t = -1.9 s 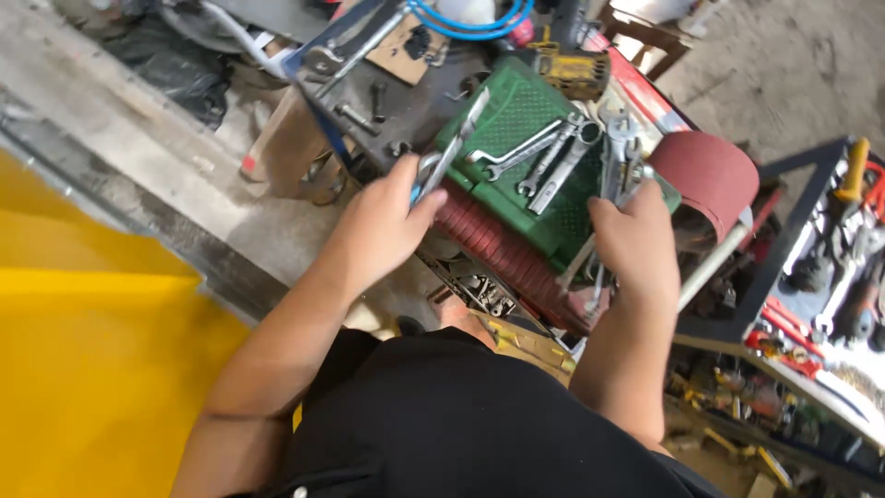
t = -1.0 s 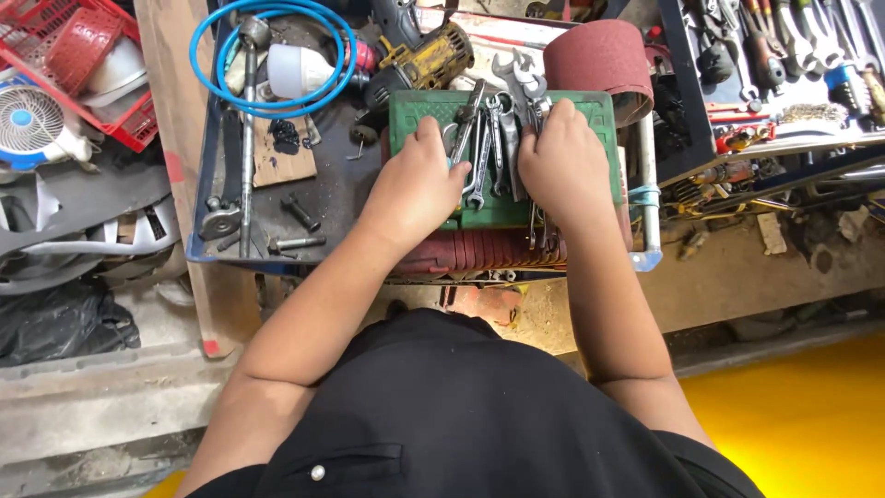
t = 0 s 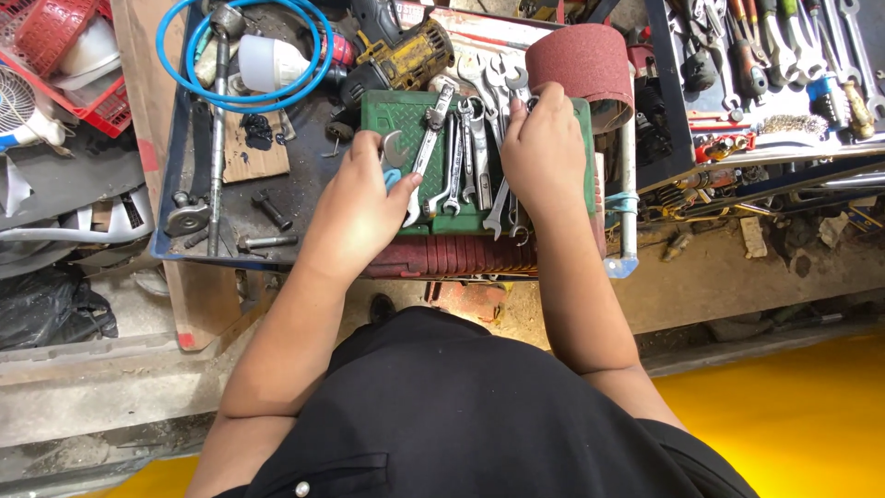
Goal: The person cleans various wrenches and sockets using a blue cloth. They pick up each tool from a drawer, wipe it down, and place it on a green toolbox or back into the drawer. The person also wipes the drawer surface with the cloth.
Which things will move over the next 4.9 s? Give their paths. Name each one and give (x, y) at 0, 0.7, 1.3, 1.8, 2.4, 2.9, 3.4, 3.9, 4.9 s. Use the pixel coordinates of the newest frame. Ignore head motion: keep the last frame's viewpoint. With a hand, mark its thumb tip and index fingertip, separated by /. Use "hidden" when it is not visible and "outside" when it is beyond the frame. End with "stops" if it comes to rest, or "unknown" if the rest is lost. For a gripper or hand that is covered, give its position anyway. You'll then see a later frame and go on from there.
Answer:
blue cloth: (391, 178) (368, 253) (364, 254) (359, 257) (404, 358) (478, 365) (696, 353) (764, 340) (749, 327)
open-end wrench with swivel socket: (425, 152) (407, 172) stops
bunch of silver wrenches: (498, 118) (497, 128) (490, 146) stops
large open-end wrench: (393, 149) (446, 180) (494, 206) (489, 205) (440, 333) (461, 306) (480, 121) (475, 124) hidden
long open-end wrench with swivel socket: hidden hidden (533, 114) (536, 129) (541, 176) stops
left hand: (417, 177)/(380, 145) (490, 239)/(487, 216) (492, 236)/(482, 212) (487, 235)/(476, 211) (424, 389)/(457, 342) (458, 299)/(495, 265) (477, 163)/(457, 101) (471, 162)/(458, 136) (685, 220)/(692, 196)
right hand: (518, 102)/(540, 98) (525, 87)/(540, 85) (537, 120)/(561, 79) (545, 133)/(561, 103) (545, 350)/(557, 355) (468, 400)/(461, 403) (688, 388)/(682, 375) (756, 363)/(747, 352) (771, 343)/(761, 339)

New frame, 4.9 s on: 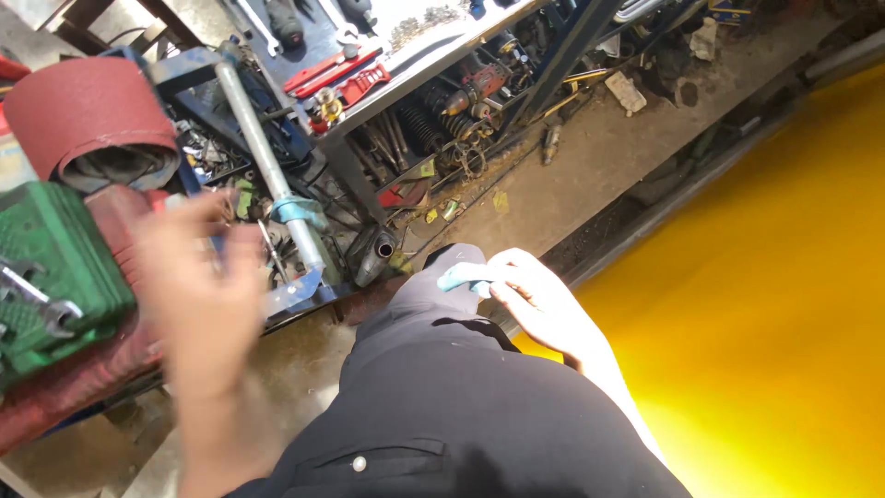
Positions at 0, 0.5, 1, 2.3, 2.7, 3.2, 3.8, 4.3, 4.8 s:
blue cloth: (466, 278) (541, 185) (573, 111) (529, 75) (485, 131) (393, 175) (383, 229) (385, 171) (405, 202)
left hand: (249, 232)/(223, 208) (539, 185)/(535, 188) (591, 107)/(585, 97) (578, 101)/(574, 88) (535, 182)/(524, 172) (417, 201)/(401, 208) (357, 213)/(341, 213) (432, 204)/(424, 155) (263, 303)/(247, 292)
right hand: (495, 286)/(487, 284) (561, 185)/(566, 182) (588, 134)/(577, 119) (541, 34)/(526, 72) (493, 94)/(451, 105) (449, 197)/(361, 163) (427, 185)/(404, 194) (429, 167)/(407, 178) (404, 161)/(383, 167)

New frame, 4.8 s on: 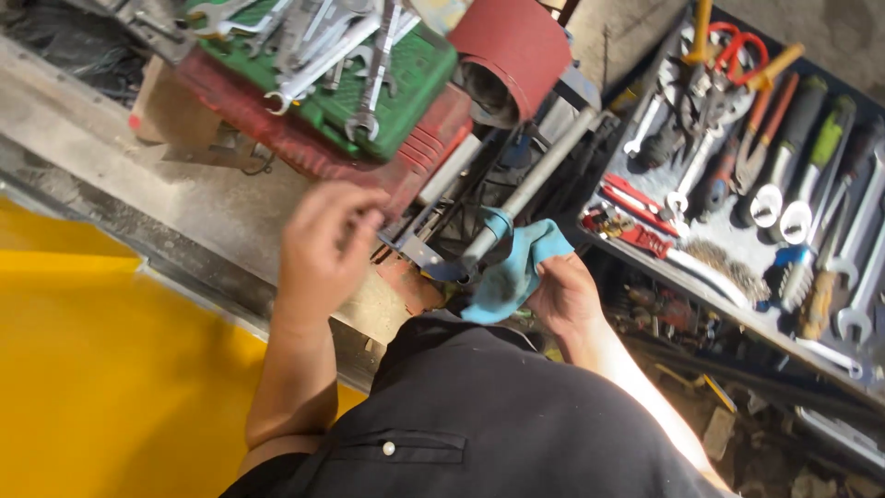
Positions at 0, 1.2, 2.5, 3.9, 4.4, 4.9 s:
blue cloth: (513, 271) (504, 256) (549, 190) (853, 412) (811, 421) (815, 419)
silver combination wrench: (328, 59) (333, 83) (556, 204) outside outside outside
left hand: (376, 216)/(379, 199) (268, 115)/(271, 124) (468, 213)/(470, 210) (789, 406)/(786, 381) (855, 360)/(843, 374) (860, 371)/(852, 381)
right hand: (550, 254)/(532, 236) (522, 245)/(507, 234) (598, 185)/(576, 168) (863, 412)/(827, 405) (809, 430)/(792, 413) (809, 423)/(791, 409)

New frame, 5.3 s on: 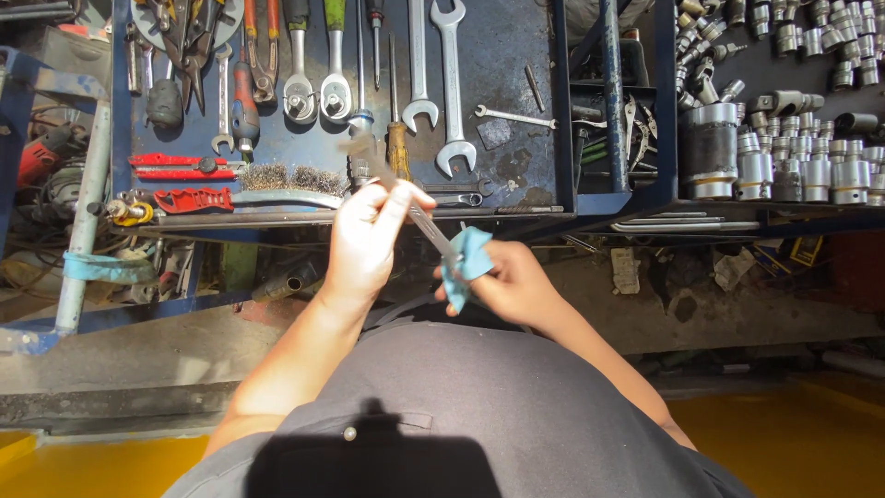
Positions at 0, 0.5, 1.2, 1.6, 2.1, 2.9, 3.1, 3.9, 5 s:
blue cloth: (466, 263) (524, 223) (505, 231) (541, 225) (596, 168) (519, 115) (522, 105) (526, 181) (488, 76)
silver combination wrench: (415, 212) (451, 216) (472, 244) (496, 239) (462, 180) (437, 182) (445, 182) (497, 126) (485, 53)
small thin wrench: (516, 118) (516, 118) (516, 118) (516, 118) (516, 118) (519, 94) (531, 86) (542, 98) hidden
left hand: (403, 187)/(425, 200) (447, 229)/(443, 244) (459, 256)/(452, 252) (482, 244)/(475, 253) (466, 171)/(486, 167) (437, 177)/(454, 167) (446, 176)/(463, 164) (488, 144)/(504, 132) (446, 248)/(466, 235)
right hand: (462, 264)/(447, 267) (559, 192)/(507, 181) (499, 242)/(504, 249) (545, 213)/(524, 230) (585, 158)/(593, 168) (534, 129)/(547, 118) (533, 123)/(548, 117) (505, 190)/(497, 186) (490, 86)/(490, 92)

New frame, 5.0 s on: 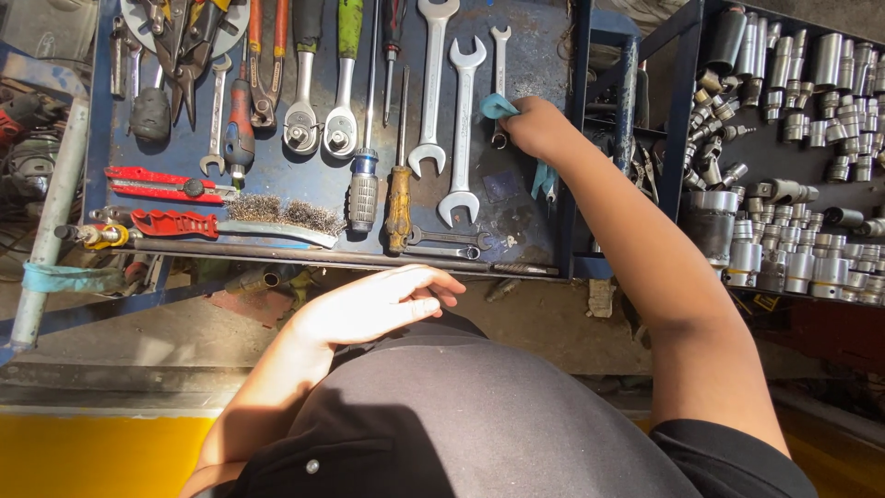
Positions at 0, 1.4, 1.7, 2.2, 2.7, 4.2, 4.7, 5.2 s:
blue cloth: (499, 109) (494, 119) (491, 100) (493, 94) (497, 91) (282, 311) (107, 339) (31, 363)
silver combination wrench: (499, 86) (491, 74) (489, 53) (491, 43) (494, 40) (506, 38) stops
left hand: (436, 309)/(458, 292) (430, 307)/(451, 293) (432, 307)/(452, 293) (426, 308)/(447, 294) (428, 308)/(449, 294) (260, 281)/(261, 270) (98, 318)/(112, 304) outside
right hand: (501, 120)/(499, 125) (488, 140)/(497, 101) (485, 122)/(493, 82) (489, 113)/(495, 74) (490, 112)/(498, 71) (310, 358)/(337, 339) (124, 358)/(132, 320) (95, 331)/(116, 319)

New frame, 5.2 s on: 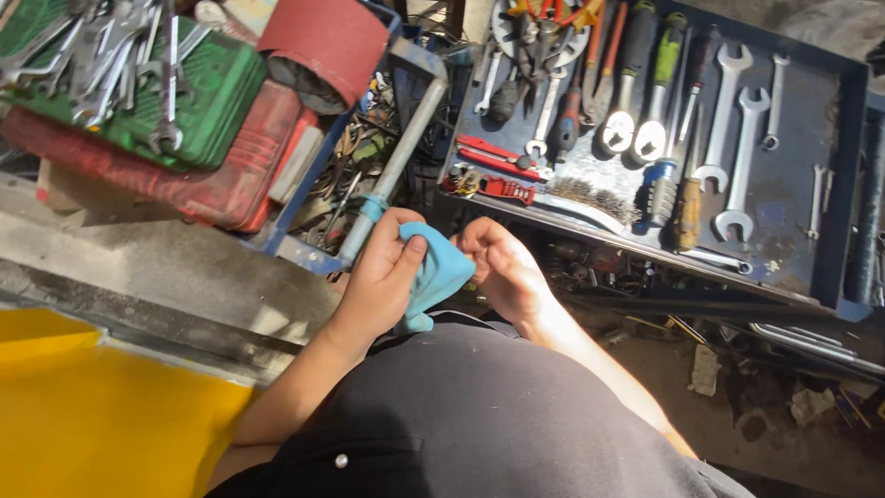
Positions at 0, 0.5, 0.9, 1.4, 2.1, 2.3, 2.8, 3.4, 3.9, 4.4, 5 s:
blue cloth: (433, 271) (388, 282) (371, 254) (354, 221) (386, 240) (404, 228) (530, 219) (650, 272) (692, 307) (777, 309) (722, 329)
silver combination wrench: hidden hidden hidden hidden (199, 118) (269, 136) (548, 212) (700, 249) (732, 252) (744, 263) (745, 285)
left hand: (422, 239)/(427, 228) (361, 235)/(362, 227) (298, 230)/(293, 225) (192, 139)/(166, 133) (204, 157)/(178, 156) (266, 208)/(246, 195) (497, 258)/(484, 244) (644, 286)/(634, 268) (754, 268)/(737, 272) (766, 255)/(754, 266) (789, 287)/(781, 288)
right hand: (489, 257)/(474, 254) (419, 286)/(393, 259) (397, 223)/(360, 222) (373, 201)/(348, 191) (408, 212)/(379, 213) (423, 232)/(396, 200) (544, 222)/(544, 206) (658, 273)/(661, 260) (703, 309)/(706, 304) (785, 315)/(783, 306) (733, 337)/(738, 337)

